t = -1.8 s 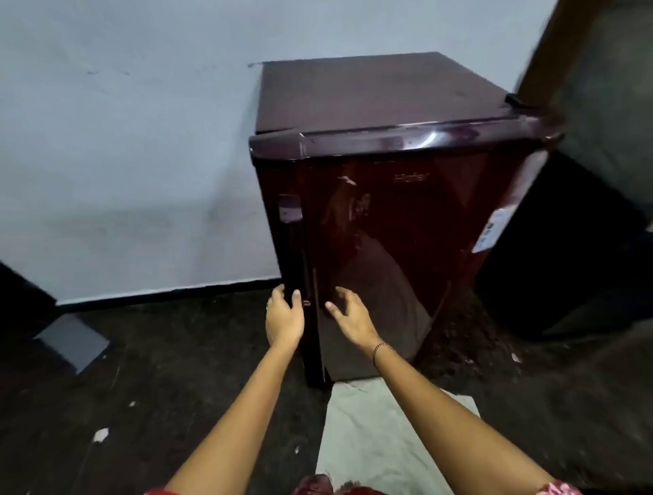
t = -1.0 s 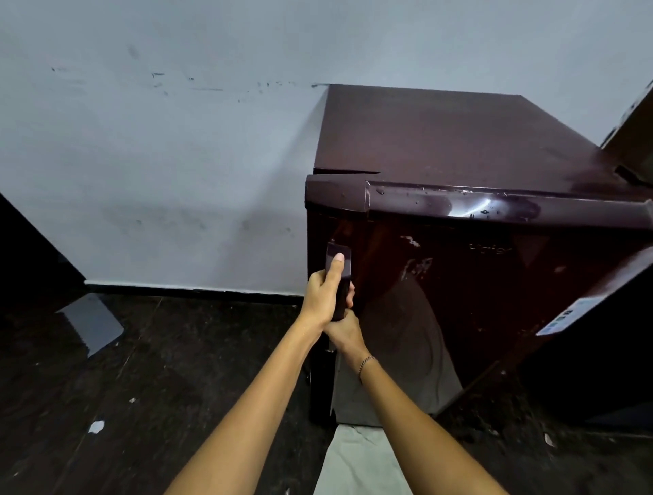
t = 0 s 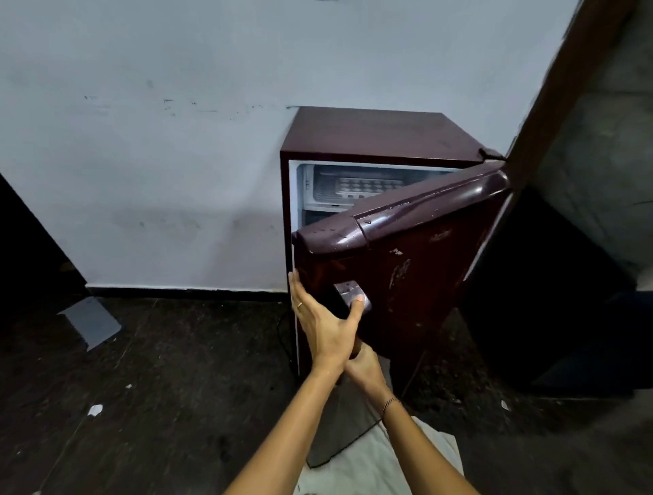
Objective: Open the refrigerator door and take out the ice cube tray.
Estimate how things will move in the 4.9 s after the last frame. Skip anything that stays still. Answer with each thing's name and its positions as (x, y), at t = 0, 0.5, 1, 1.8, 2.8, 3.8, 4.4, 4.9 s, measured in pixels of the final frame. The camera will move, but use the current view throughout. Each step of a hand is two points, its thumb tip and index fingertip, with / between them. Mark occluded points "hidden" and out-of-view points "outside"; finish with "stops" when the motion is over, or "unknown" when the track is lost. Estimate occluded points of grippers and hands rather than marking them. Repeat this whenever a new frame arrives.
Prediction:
maroon refrigerator door: (393, 296) (432, 314) (487, 377) (490, 368) (521, 333) stops
left hand: (364, 296)/(299, 268) (458, 390)/(405, 336) outside outside/(646, 359) (373, 321)/(355, 291) (360, 210)/(344, 196) (348, 184)/(337, 187) (337, 186)/(339, 184)
right hand: (328, 356)/(332, 352) (484, 384)/(525, 341) outside outside (394, 332)/(399, 317) (383, 215)/(393, 207) (395, 183)/(405, 183) (400, 186)/(398, 186)

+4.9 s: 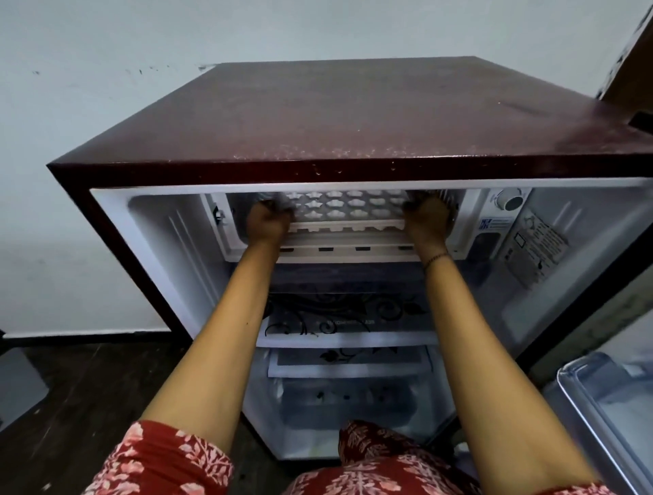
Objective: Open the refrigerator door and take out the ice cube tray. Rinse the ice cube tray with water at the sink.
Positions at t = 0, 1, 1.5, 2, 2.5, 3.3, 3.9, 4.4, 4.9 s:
white ice cube tray: (345, 207) (300, 372) outside outside hidden hidden hidden hidden hidden
left hand: (288, 211)/(290, 209) (176, 377)/(173, 346) outside outside unknown
right hand: (411, 203)/(406, 201) (435, 366)/(439, 345) outside outside unknown

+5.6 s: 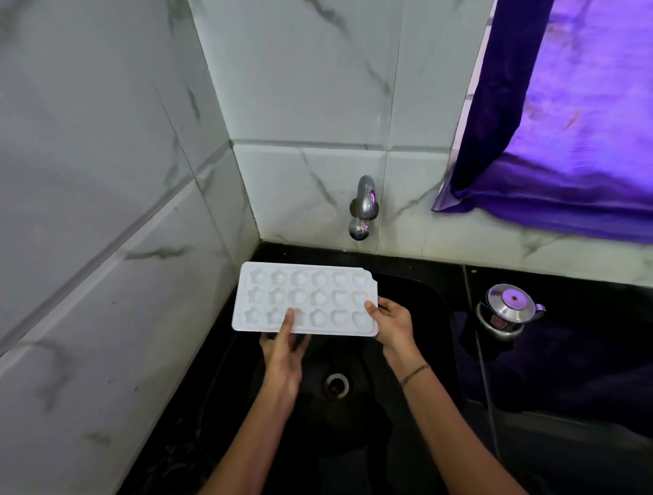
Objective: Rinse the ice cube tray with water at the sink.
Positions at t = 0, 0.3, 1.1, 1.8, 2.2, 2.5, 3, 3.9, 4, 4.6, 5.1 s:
white ice cube tray: (305, 299) (290, 289) (311, 286) (306, 301) (305, 299) (307, 296) (307, 291) (312, 271) stops
left hand: (295, 311)/(282, 306) (307, 298)/(292, 287) (326, 294)/(313, 287) (323, 313)/(311, 306) (321, 308)/(308, 299) (322, 306)/(310, 297) (324, 301)/(311, 293) (321, 285)/(310, 273) (322, 286)/(310, 274) (318, 277)/(305, 272) (319, 283)/(306, 276)
right hand: (364, 304)/(370, 301) (347, 278)/(346, 285) (348, 222)/(362, 232) (352, 279)/(348, 279) (372, 284)/(356, 283) (372, 287)/(355, 277) (369, 283)/(355, 272) (357, 300)/(359, 267) (358, 300)/(363, 265) (354, 289)/(361, 273) (349, 288)/(360, 287)

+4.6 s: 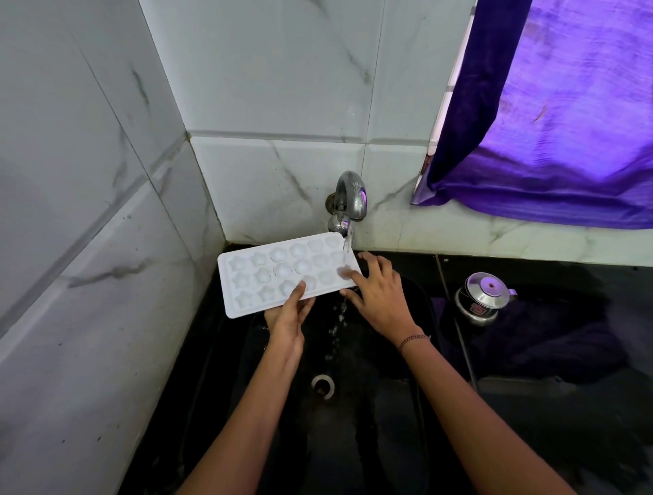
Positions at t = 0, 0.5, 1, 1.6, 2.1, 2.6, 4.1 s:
white ice cube tray: (291, 274) (293, 278) (294, 285) (313, 300) (304, 304) (306, 288) (303, 255)
left hand: (305, 282)/(288, 277) (306, 289)/(290, 281) (309, 303)/(294, 295) (328, 319)/(315, 313) (318, 318)/(305, 312) (320, 301)/(306, 294) (319, 263)/(308, 259)
right hand: (343, 292)/(347, 274) (339, 292)/(348, 288) (340, 319)/(351, 306) (354, 303)/(351, 291) (345, 294)/(341, 286) (344, 295)/(345, 284) (339, 273)/(348, 267)

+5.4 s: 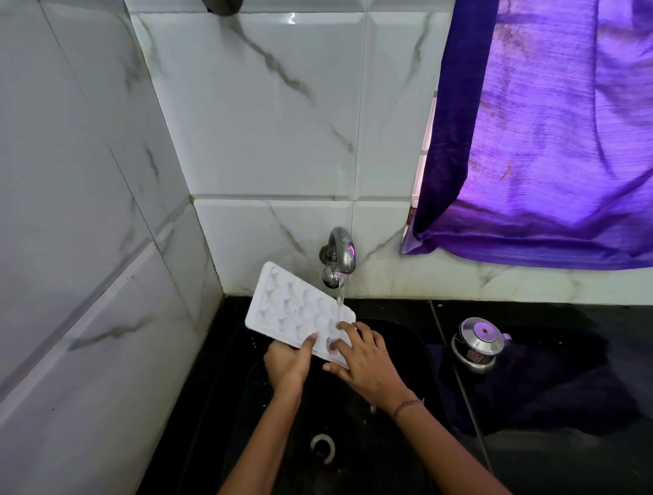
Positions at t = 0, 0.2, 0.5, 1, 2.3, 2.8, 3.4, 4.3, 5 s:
white ice cube tray: (301, 313) (306, 324) (307, 339) (313, 336) (321, 336) (324, 334) (335, 324) (362, 310) (351, 309)
left hand: (314, 335)/(303, 333) (314, 340)/(298, 336) (305, 344)/(298, 338) (321, 358)/(322, 351) (326, 354)/(332, 351) (329, 355)/(333, 350) (339, 344)/(343, 339) (338, 313)/(351, 320) (326, 315)/(339, 317)
right hand: (323, 359)/(331, 347) (331, 351)/(343, 335) (349, 330)/(349, 324) (348, 329)/(345, 314) (323, 346)/(333, 334) (326, 346)/(331, 332) (340, 333)/(348, 321) (351, 313)/(345, 306) (335, 320)/(331, 302)

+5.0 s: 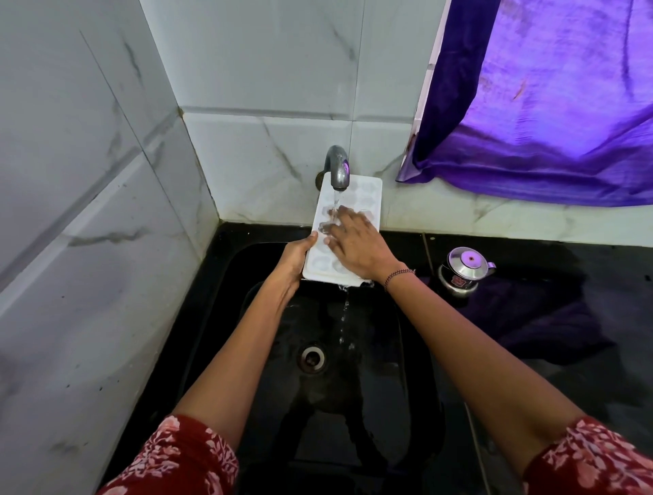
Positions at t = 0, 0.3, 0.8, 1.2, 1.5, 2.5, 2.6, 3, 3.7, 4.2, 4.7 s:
white ice cube tray: (343, 230) (325, 250) (310, 252) (314, 262) (316, 264) (336, 251) (336, 250) (343, 255) (352, 254) (339, 267) (335, 289)
left hand: (318, 235)/(331, 238) (300, 261)/(309, 262) (303, 277)/(288, 262) (297, 281)/(299, 278) (297, 281)/(301, 279) (314, 265)/(319, 268) (314, 264)/(321, 267) (319, 267)/(326, 270) (329, 266)/(336, 269) (321, 284)/(322, 277) (315, 302)/(320, 298)
right hand: (326, 238)/(323, 223) (310, 296)/(305, 254) (334, 281)/(329, 257) (333, 259)/(327, 245) (332, 257)/(329, 245) (331, 247)/(336, 237) (331, 249)/(335, 236) (328, 249)/(335, 238) (331, 253)/(334, 237) (325, 258)/(331, 247) (331, 262)/(325, 251)

